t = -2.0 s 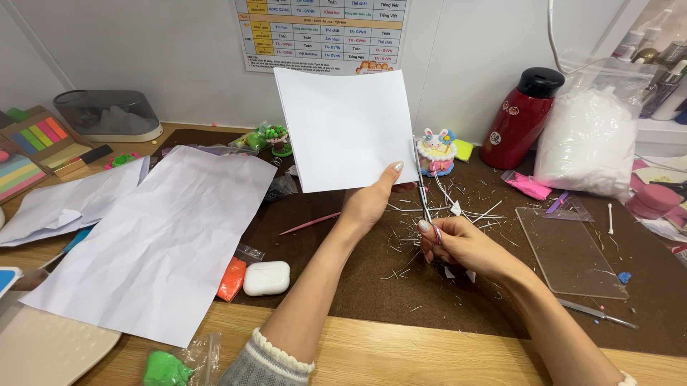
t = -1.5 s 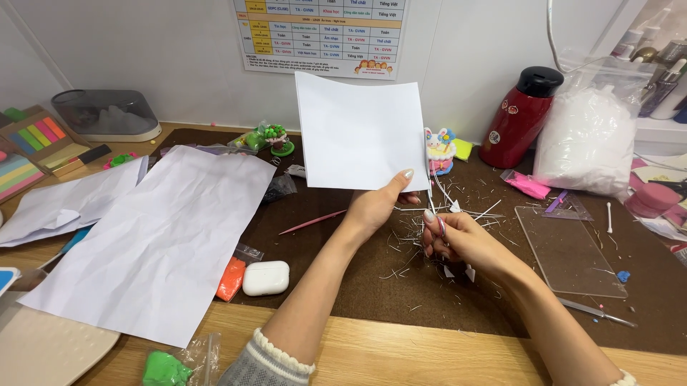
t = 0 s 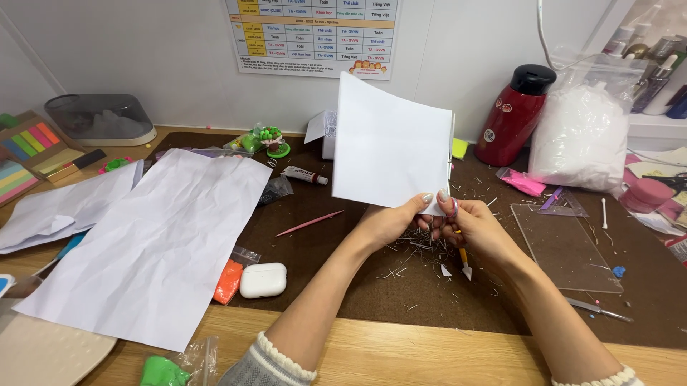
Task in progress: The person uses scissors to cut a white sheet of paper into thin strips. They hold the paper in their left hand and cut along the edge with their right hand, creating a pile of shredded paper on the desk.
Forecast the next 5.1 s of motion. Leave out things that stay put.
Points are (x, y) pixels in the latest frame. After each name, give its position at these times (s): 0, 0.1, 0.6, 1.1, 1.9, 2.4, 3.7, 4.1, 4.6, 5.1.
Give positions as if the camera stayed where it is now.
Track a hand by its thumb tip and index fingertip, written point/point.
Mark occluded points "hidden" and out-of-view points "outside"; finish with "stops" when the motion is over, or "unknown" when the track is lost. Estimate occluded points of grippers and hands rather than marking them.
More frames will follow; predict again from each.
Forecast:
folded white paper sheet: (392, 150) (392, 149) (398, 152) (411, 158) (340, 131) (339, 131) (383, 146) (396, 153) (384, 152) (403, 158)
scissors with purple handles: (450, 191) (450, 190) (455, 186) (465, 180) (420, 206) (420, 205) (441, 193) (450, 185) (451, 185) (460, 182)
left hand: (431, 192)/(438, 218) (432, 191)/(438, 217) (436, 195)/(442, 221) (442, 206)/(445, 233) (395, 162)/(404, 178) (392, 161)/(402, 176) (423, 194)/(427, 215) (434, 199)/(438, 223) (431, 197)/(433, 215) (438, 206)/(441, 230)
right hand: (433, 184)/(427, 221) (434, 187)/(430, 222) (443, 185)/(440, 219) (453, 180)/(451, 215) (413, 214)/(415, 247) (411, 222)/(417, 249) (431, 193)/(429, 231) (437, 185)/(431, 223) (442, 179)/(425, 223) (446, 183)/(449, 216)

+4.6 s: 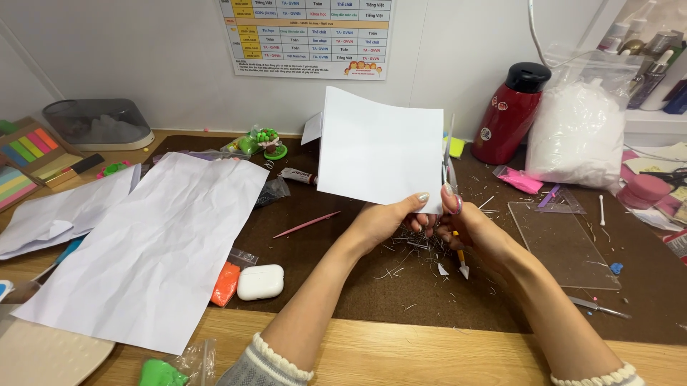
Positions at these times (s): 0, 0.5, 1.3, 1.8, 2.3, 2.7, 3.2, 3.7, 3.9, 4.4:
folded white paper sheet: (381, 152) (400, 158) (388, 152) (400, 158) (355, 138) (335, 132) (332, 133) (347, 141) (361, 143) (371, 146)
scissors with purple handles: (448, 184) (457, 182) (446, 189) (458, 183) (447, 186) (417, 207) (417, 207) (420, 204) (427, 202) (432, 196)
left hand: (429, 196)/(431, 215) (436, 206)/(439, 230) (431, 201)/(431, 217) (438, 207)/(440, 231) (406, 178)/(414, 197) (397, 169)/(404, 181) (395, 168)/(403, 182) (404, 177)/(411, 197) (409, 187)/(415, 206) (418, 191)/(422, 213)
right hand: (439, 179)/(422, 223) (443, 182)/(447, 216) (431, 190)/(433, 223) (444, 183)/(450, 215) (443, 182)/(429, 225) (412, 215)/(415, 250) (410, 225)/(419, 251) (413, 217)/(419, 246) (415, 209)/(419, 240) (423, 204)/(425, 235)

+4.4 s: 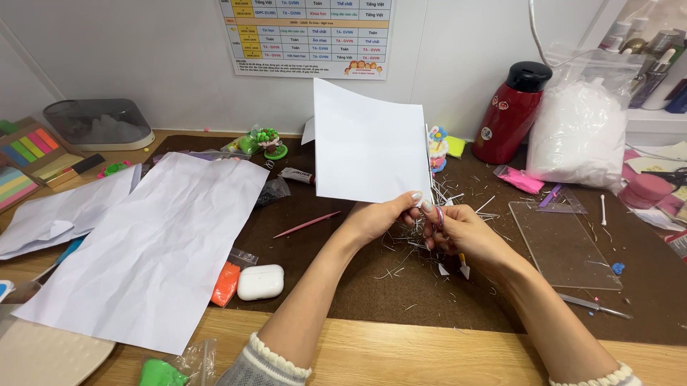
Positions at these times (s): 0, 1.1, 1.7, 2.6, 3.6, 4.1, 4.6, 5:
folded white paper sheet: (371, 146) (399, 161) (381, 149) (334, 135) (343, 140) (354, 140) (366, 145) (382, 151)
scissors with purple handles: (433, 196) (454, 184) (456, 183) (419, 211) (422, 206) (424, 205) (429, 199) (439, 196)
left hand: (419, 191)/(423, 213) (438, 215)/(438, 233) (425, 200)/(428, 219) (400, 171)/(409, 186) (402, 176)/(403, 195) (406, 182)/(408, 203) (415, 189)/(415, 211) (423, 194)/(422, 220)
right hand: (423, 204)/(426, 235) (441, 185)/(444, 216) (448, 179)/(440, 218) (410, 223)/(419, 252) (420, 212)/(422, 250) (413, 213)/(418, 247) (421, 206)/(423, 239) (431, 190)/(424, 232)

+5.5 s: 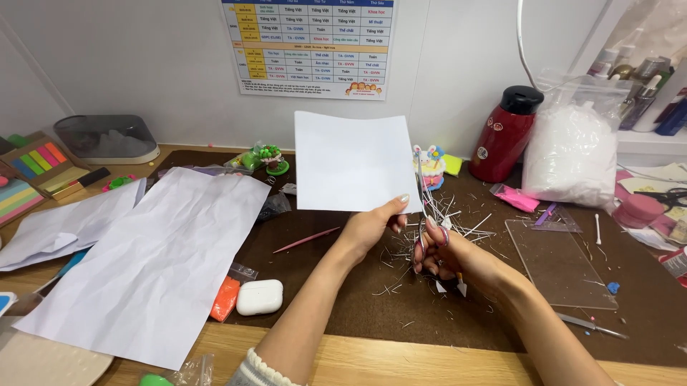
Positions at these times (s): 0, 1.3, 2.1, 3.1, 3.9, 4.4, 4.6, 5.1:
folded white paper sheet: (355, 163) (377, 170) (392, 174) (384, 171) (335, 157) (335, 157) (332, 159) (350, 161)
scissors with purple handles: (425, 217) (439, 209) (448, 203) (442, 204) (420, 224) (418, 227) (419, 229) (423, 223)
left hand: (407, 200)/(409, 215) (420, 212)/(427, 226) (430, 220)/(437, 231) (420, 214)/(430, 229) (399, 188)/(409, 205) (399, 189)/(409, 203) (396, 187)/(406, 204) (405, 198)/(407, 218)
right hand: (424, 216)/(417, 263) (427, 212)/(435, 246) (435, 205)/(432, 239) (431, 210)/(431, 243) (415, 230)/(419, 265) (414, 240)/(418, 268) (410, 241)/(419, 268) (414, 232)/(419, 261)

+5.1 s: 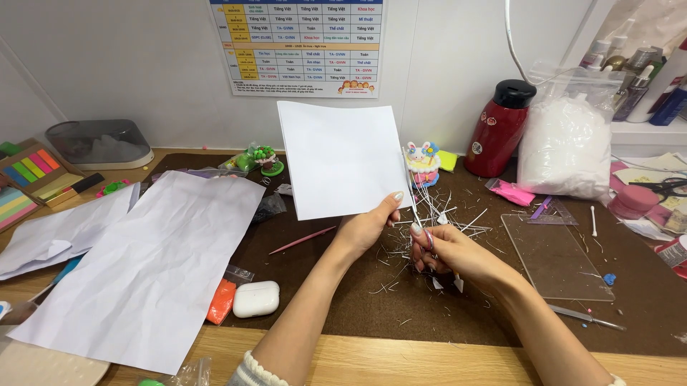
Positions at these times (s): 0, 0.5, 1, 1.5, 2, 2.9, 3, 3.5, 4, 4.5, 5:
folded white paper sheet: (343, 160) (357, 163) (369, 168) (361, 167) (368, 169) (390, 177) (375, 170) (387, 174) (393, 176) (393, 176) (325, 153)
scissors with purple handles: (418, 220) (423, 217) (430, 209) (428, 211) (430, 210) (449, 194) (444, 193) (445, 194) (446, 198) (452, 194) (410, 222)
left hand: (399, 195)/(401, 215) (406, 200)/(406, 224) (417, 206)/(416, 228) (414, 202)/(412, 227) (416, 206)/(415, 231) (434, 220)/(425, 247) (424, 212)/(418, 239) (432, 221)/(422, 247) (429, 221)/(423, 246) (440, 221)/(430, 251) (389, 185)/(399, 197)
right hand: (409, 229)/(414, 258) (415, 220)/(417, 253) (418, 215)/(420, 246) (423, 212)/(424, 252) (416, 214)/(420, 246) (441, 198)/(439, 232) (441, 192)/(428, 235) (438, 194)/(433, 236) (430, 202)/(433, 234) (440, 195)/(439, 227) (404, 232)/(408, 265)

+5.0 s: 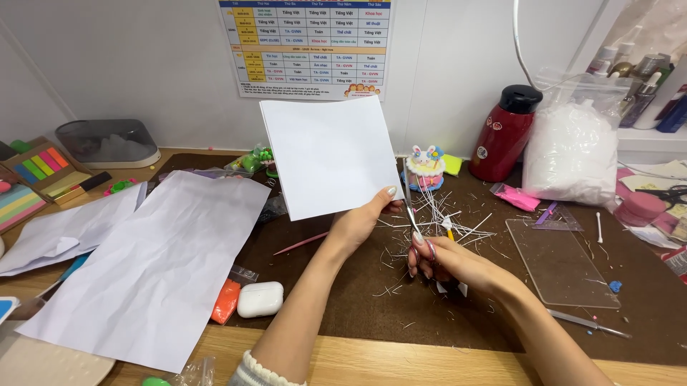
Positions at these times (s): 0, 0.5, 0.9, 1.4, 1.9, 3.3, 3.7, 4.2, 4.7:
folded white paper sheet: (331, 155) (331, 158) (344, 160) (355, 164) (363, 169) (375, 169) (386, 174) (357, 163) (369, 168)
scissors with purple handles: (414, 225) (414, 229) (417, 225) (422, 221) (426, 218) (435, 215) (442, 203) (430, 212) (429, 218)
left hand: (394, 188)/(403, 201) (396, 190)/(402, 204) (400, 197)/(399, 219) (413, 196)/(407, 224) (425, 197)/(416, 224) (418, 208)/(421, 231) (430, 213)/(429, 238) (408, 199)/(411, 214) (412, 204)/(417, 223)
right hand: (408, 235)/(412, 269) (404, 243)/(411, 271) (409, 237)/(412, 267) (414, 226)/(418, 261) (418, 221)/(420, 255) (424, 215)/(425, 249) (430, 207)/(429, 242) (428, 211)/(420, 255) (420, 224)/(422, 258)

